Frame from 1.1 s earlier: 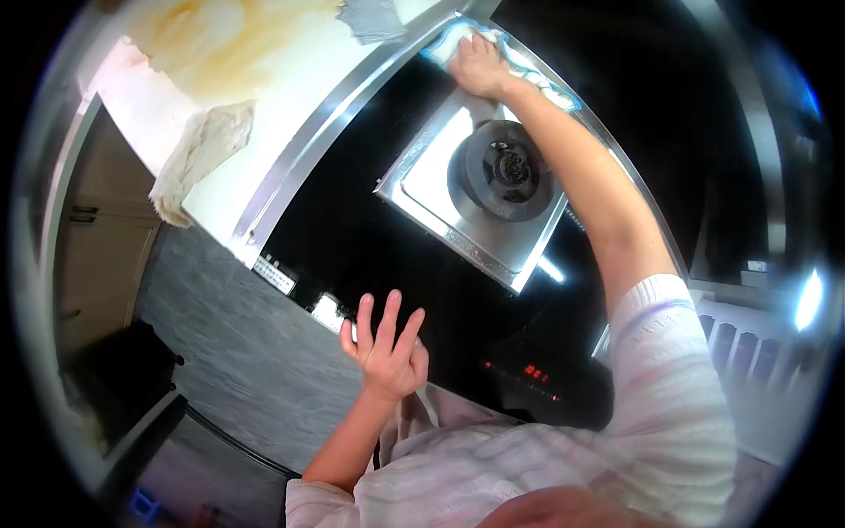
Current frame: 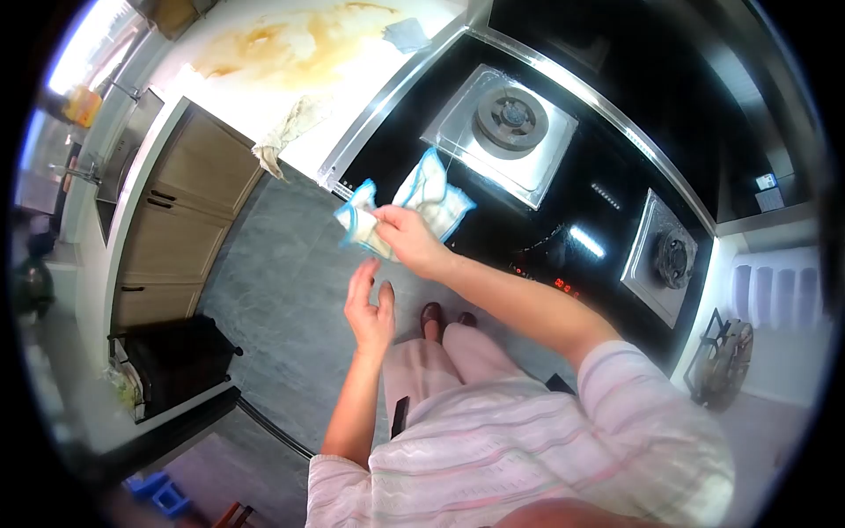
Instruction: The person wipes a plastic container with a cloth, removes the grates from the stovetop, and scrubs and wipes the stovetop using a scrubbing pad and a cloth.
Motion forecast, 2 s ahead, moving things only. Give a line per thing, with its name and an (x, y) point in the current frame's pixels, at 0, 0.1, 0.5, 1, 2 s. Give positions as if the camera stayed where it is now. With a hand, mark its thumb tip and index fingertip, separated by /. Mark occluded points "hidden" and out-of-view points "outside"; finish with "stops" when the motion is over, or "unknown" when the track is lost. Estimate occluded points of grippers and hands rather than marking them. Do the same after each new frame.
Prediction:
white cloth with blue trim: (412, 209) (385, 212) (404, 157) (438, 80) (464, 31)
left hand: (383, 284)/(378, 262) (381, 262)/(370, 241) (425, 175)/(421, 156) (453, 100)/(465, 90) (496, 41)/(488, 41)
right hand: (377, 228)/(368, 223) (372, 203)/(361, 200) (549, 149)/(545, 140) (561, 155)/(558, 135) (560, 157)/(559, 136)

